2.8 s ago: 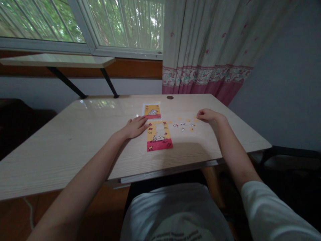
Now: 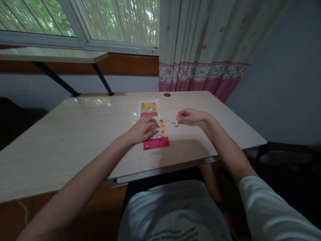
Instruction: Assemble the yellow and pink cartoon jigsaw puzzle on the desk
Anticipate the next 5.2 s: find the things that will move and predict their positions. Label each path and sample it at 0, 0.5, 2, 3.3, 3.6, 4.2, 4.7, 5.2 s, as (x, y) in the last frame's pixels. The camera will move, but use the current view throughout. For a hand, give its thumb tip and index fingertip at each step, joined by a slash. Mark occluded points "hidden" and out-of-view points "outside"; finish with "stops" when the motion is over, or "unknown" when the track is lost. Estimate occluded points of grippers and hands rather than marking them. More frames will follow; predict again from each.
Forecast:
yellow puzzle piece with red mark: (178, 123) (169, 127) (189, 126) (189, 126) (189, 126) hidden hidden hidden
yellow puzzle piece: (186, 118) (186, 118) (186, 118) (186, 118) (186, 118) (158, 124) (157, 125) (162, 123)
left hand: (158, 130)/(160, 128) (146, 123)/(147, 124) (145, 123)/(146, 123) (146, 124)/(147, 124) (146, 124)/(147, 124) (145, 124)/(147, 124) (145, 124)/(146, 123) (149, 127)/(150, 127)
right hand: (177, 122)/(179, 122) (168, 125)/(170, 126) (202, 112)/(200, 113) (188, 121)/(185, 119) (188, 121)/(186, 118) (161, 128)/(156, 126) (160, 131)/(155, 128) (163, 126)/(161, 126)

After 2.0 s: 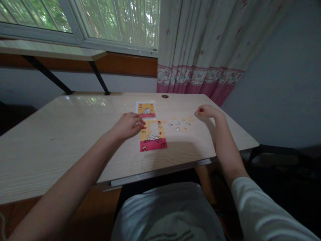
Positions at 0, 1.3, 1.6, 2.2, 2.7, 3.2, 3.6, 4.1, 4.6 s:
yellow puzzle piece: (183, 119) (183, 120) (183, 119) (156, 125) (154, 126) (159, 124) (163, 128) (160, 132) (161, 131)
left hand: (142, 124)/(143, 124) (143, 125)/(144, 125) (143, 125)/(144, 125) (142, 125)/(144, 124) (142, 125)/(143, 124) (146, 128)/(147, 128) (152, 136)/(158, 136) (152, 136)/(158, 136) (151, 131)/(153, 130)
right hand: (198, 115)/(197, 115) (185, 123)/(182, 121) (185, 123)/(183, 120) (158, 129)/(154, 127) (157, 132)/(152, 129) (160, 128)/(158, 127) (164, 131)/(163, 130) (164, 132)/(161, 133) (163, 133)/(163, 133)

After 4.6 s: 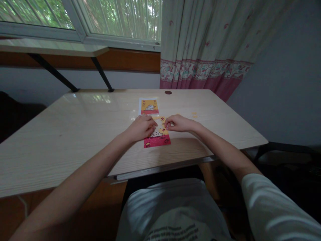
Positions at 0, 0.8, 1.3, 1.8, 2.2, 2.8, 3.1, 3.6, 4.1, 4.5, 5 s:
yellow puzzle piece: (165, 128) (163, 128) (163, 127) (163, 128) (163, 128) (162, 128) (162, 127) (161, 123) (162, 120) (185, 112) (186, 112)
left hand: (154, 127)/(157, 126) (158, 128)/(158, 129) (158, 127)/(158, 128) (157, 127)/(158, 129) (157, 126)/(158, 130) (157, 127)/(158, 130) (160, 128)/(159, 130) (160, 122)/(158, 125) (158, 119)/(159, 122) (147, 125)/(146, 120) (148, 134)/(147, 122)
right hand: (167, 129)/(166, 130) (162, 134)/(170, 130) (162, 134)/(170, 130) (162, 134)/(170, 129) (163, 134)/(171, 130) (163, 134)/(166, 132) (162, 135)/(166, 133) (161, 130)/(163, 129) (165, 121)/(166, 122) (188, 113)/(188, 116) (189, 114)/(189, 115)

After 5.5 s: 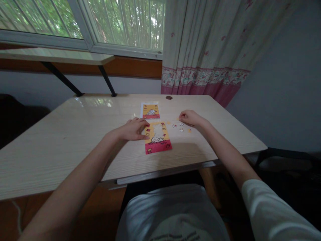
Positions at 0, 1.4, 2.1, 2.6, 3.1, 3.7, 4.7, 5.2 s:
yellow puzzle piece: (180, 119) (154, 122) (155, 121) (154, 122) (154, 121) (155, 126) (169, 118) (170, 119)
left hand: (148, 138)/(149, 127) (154, 123)/(154, 125) (154, 121)/(152, 124) unknown
right hand: (181, 119)/(180, 120) (155, 123)/(155, 121) (155, 122)/(152, 118) (155, 121)/(153, 118) (158, 122)/(157, 122) (158, 125)/(158, 126) (172, 116)/(171, 116) (179, 113)/(177, 113)

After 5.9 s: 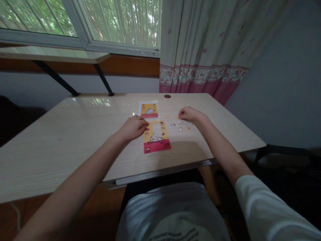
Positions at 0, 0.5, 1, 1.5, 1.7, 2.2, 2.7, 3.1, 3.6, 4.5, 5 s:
small yellow puzzle piece: (179, 118) (175, 117) (155, 123) (155, 124) (155, 124) (170, 119) (179, 120) (179, 120) (179, 120) hidden hidden
yellow jigsaw piece: (193, 118) (193, 118) (193, 118) (193, 118) (193, 118) (193, 118) (193, 118) (193, 118) (193, 118) (184, 115) (153, 125)
right hand: (181, 118)/(179, 119) (178, 117)/(177, 119) (157, 123)/(157, 125) (158, 124)/(157, 126) (157, 124)/(157, 126) (172, 119)/(171, 122) (193, 115)/(191, 114) (197, 119)/(196, 120) (196, 119)/(196, 120) (183, 116)/(184, 116) (155, 125)/(154, 125)

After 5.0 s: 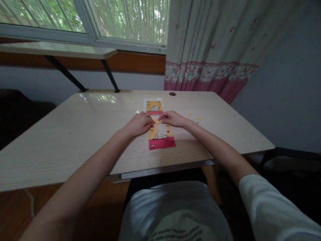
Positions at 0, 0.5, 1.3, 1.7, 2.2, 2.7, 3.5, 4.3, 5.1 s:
yellow puzzle piece: (173, 116) (173, 116) (173, 116) (173, 116) (173, 116) (173, 116) (173, 116) (164, 119) (161, 118)
yellow jigsaw piece: (158, 122) (158, 120) (159, 121) (159, 121) (179, 114) hidden hidden hidden hidden
left hand: (151, 124)/(154, 126) (151, 124)/(154, 126) (151, 124)/(155, 124) (151, 124)/(155, 125) (151, 124)/(155, 124) (151, 124)/(156, 125) (152, 125)/(158, 123) (152, 125)/(158, 123) (160, 118)/(159, 121)
right hand: (160, 122)/(159, 122) (158, 120)/(158, 122) (163, 121)/(161, 122) (163, 122)/(161, 124) (180, 113)/(176, 115) (202, 115)/(200, 116) (173, 118)/(174, 117) (164, 119)/(165, 118) (162, 120)/(162, 118)

